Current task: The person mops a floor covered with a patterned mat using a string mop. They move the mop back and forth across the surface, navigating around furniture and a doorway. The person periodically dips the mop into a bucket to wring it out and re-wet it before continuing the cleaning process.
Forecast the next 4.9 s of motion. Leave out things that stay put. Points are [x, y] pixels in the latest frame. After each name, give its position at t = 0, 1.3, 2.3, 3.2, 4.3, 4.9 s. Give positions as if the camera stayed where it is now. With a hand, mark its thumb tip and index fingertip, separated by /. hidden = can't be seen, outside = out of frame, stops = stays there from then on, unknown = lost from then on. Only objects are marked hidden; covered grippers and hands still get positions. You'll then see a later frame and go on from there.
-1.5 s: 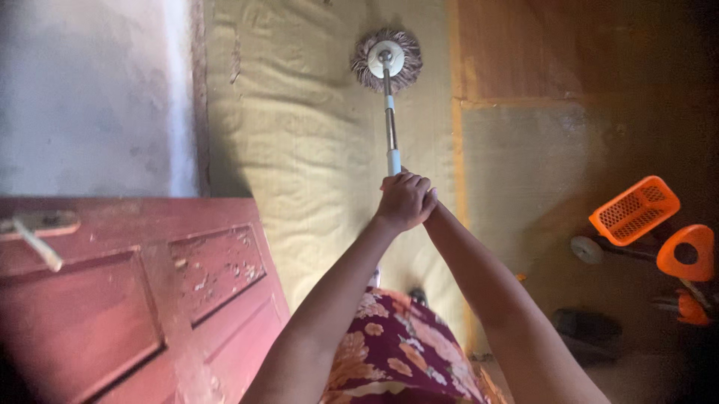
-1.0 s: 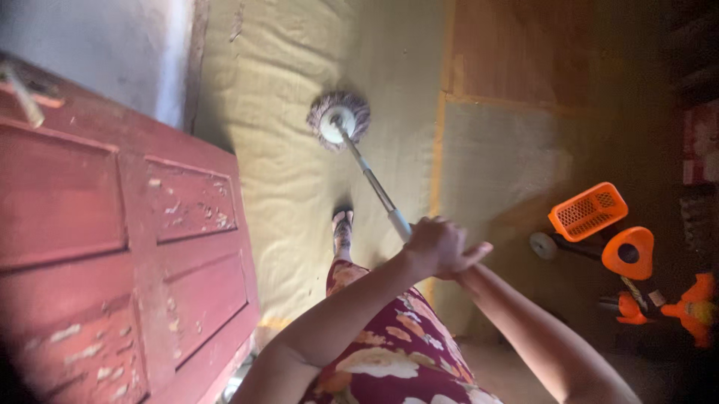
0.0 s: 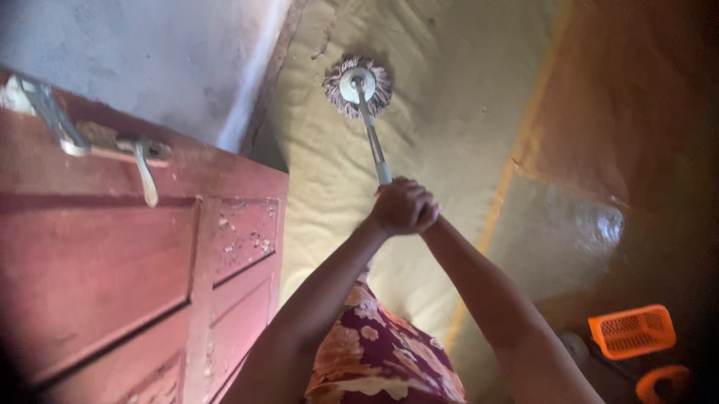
string spin mop with metal handle: [370, 129] [317, 171] [319, 249] [326, 279] [364, 204] [369, 265]
left hand: [434, 210]/[422, 208] [405, 238]/[392, 235] [404, 316]/[395, 315] [387, 386]/[374, 376] [409, 321]/[407, 316] outside/[404, 398]
right hand: [384, 204]/[387, 188] [363, 226]/[362, 226] [359, 280]/[359, 279] [358, 334]/[358, 334] [376, 268]/[375, 271] [384, 320]/[379, 323]

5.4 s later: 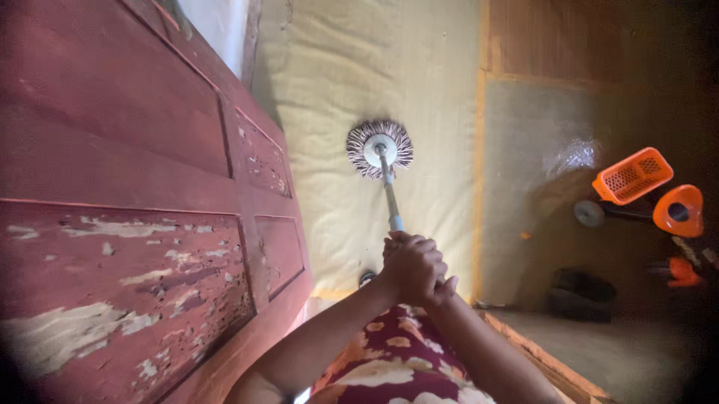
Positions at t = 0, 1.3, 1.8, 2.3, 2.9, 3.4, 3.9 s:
string spin mop with metal handle: [389, 183] [442, 323] [441, 324] [469, 244] [490, 389] [507, 325] [516, 359]
left hand: [451, 285]/[433, 280] outside outside [484, 338]/[473, 337] outside outside outside
right hand: [400, 251]/[395, 255] [452, 390]/[447, 393] [433, 382]/[428, 386] [446, 284]/[441, 287] outside [492, 386]/[487, 390] outside

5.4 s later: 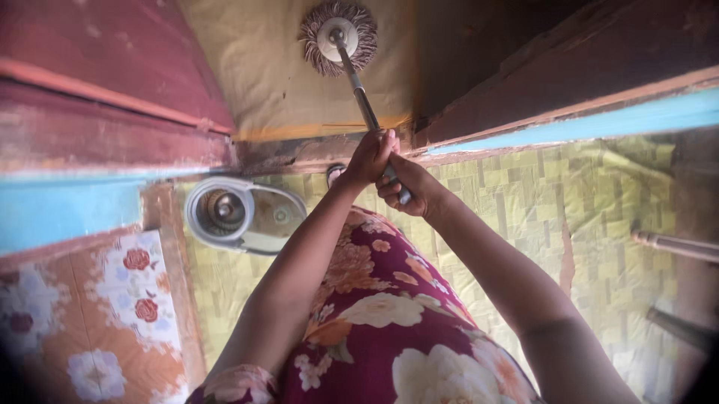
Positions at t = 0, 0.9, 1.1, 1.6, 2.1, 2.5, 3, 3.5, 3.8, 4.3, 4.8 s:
string spin mop with metal handle: [358, 88] [249, 22] outside [192, 16] [256, 159] [221, 152] [170, 20] [244, 74] [291, 133] [266, 43] [291, 36]
left hand: [391, 134]/[390, 154] [339, 100]/[316, 67] [281, 61]/[253, 18] [287, 119]/[265, 92] [343, 247]/[317, 230] [305, 211]/[287, 219] [226, 39]/[230, 61] [333, 133]/[328, 160] [405, 210]/[372, 204] [322, 103]/[312, 119] [346, 118]/[340, 131]
right hand: [391, 151]/[383, 171] [312, 93]/[309, 100] [260, 52]/[262, 60] [260, 108]/[265, 118] [347, 177]/[337, 180] [349, 183]/[323, 195] [251, 41]/[228, 61] [345, 127]/[320, 138] [412, 179]/[381, 184] [318, 96]/[292, 105] [339, 109]/[317, 115]

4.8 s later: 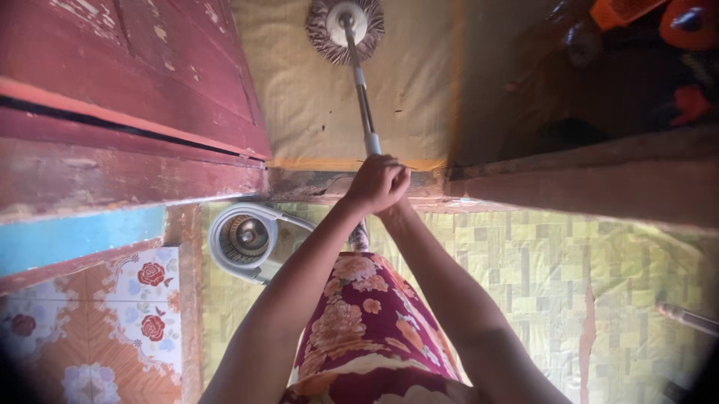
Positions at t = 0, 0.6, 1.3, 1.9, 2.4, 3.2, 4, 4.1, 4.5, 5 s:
string spin mop with metal handle: [361, 82] [405, 294] [413, 150] [464, 259] [462, 173] [404, 230] [287, 145] [287, 141] [320, 231] [349, 402]
left hand: [407, 171]/[397, 182] outside [435, 230]/[419, 243] outside [506, 271]/[486, 281] [482, 324]/[458, 316] [348, 212]/[341, 217] [344, 210]/[337, 215] [404, 317]/[390, 313] outside
right hand: [393, 154]/[369, 156] [450, 342]/[420, 332] [423, 210]/[398, 199] [504, 334]/[478, 311] [477, 245]/[458, 238] [429, 312]/[423, 313] [333, 216]/[329, 215] [330, 217]/[326, 215] [385, 299]/[379, 288] [390, 391]/[378, 388]

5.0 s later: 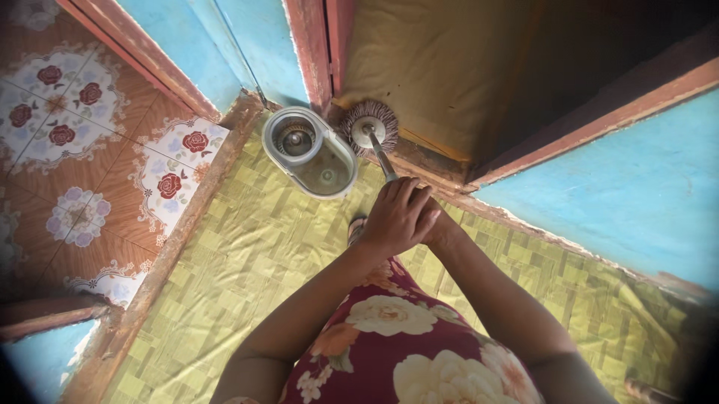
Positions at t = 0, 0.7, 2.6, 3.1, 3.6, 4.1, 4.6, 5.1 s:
string spin mop with metal handle: [383, 160] [339, 98] [345, 191] [327, 131] [292, 85] [306, 85] [301, 54] [302, 65]
left hand: [436, 212]/[429, 188] [331, 114]/[343, 110] [268, 24]/[282, 35] [304, 155]/[302, 162] [281, 137]/[290, 145] [297, 132]/[294, 133] [301, 33]/outside outside
right hand: [402, 206]/[392, 202] [341, 120]/[320, 122] [337, 230]/[367, 217] [303, 135]/[320, 144] [253, 56]/[273, 68] [265, 55]/[282, 68] [305, 68]/[319, 58] [318, 81]/[324, 83]

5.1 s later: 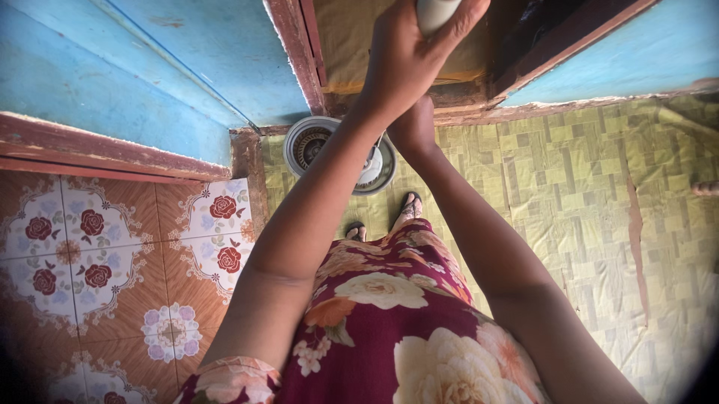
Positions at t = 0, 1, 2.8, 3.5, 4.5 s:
string spin mop with metal handle: [395, 103] [385, 111] [385, 104] [387, 133] [403, 118]
left hand: [470, 20]/[462, 1] [409, 113]/[396, 103] [450, 22]/[436, 23] [425, 108]/[410, 110] [452, 78]/[442, 77]
right hand: [385, 101]/[392, 100] [490, 11]/[477, 41] [377, 83]/[402, 56] [412, 103]/[392, 80] [391, 88]/[401, 68]

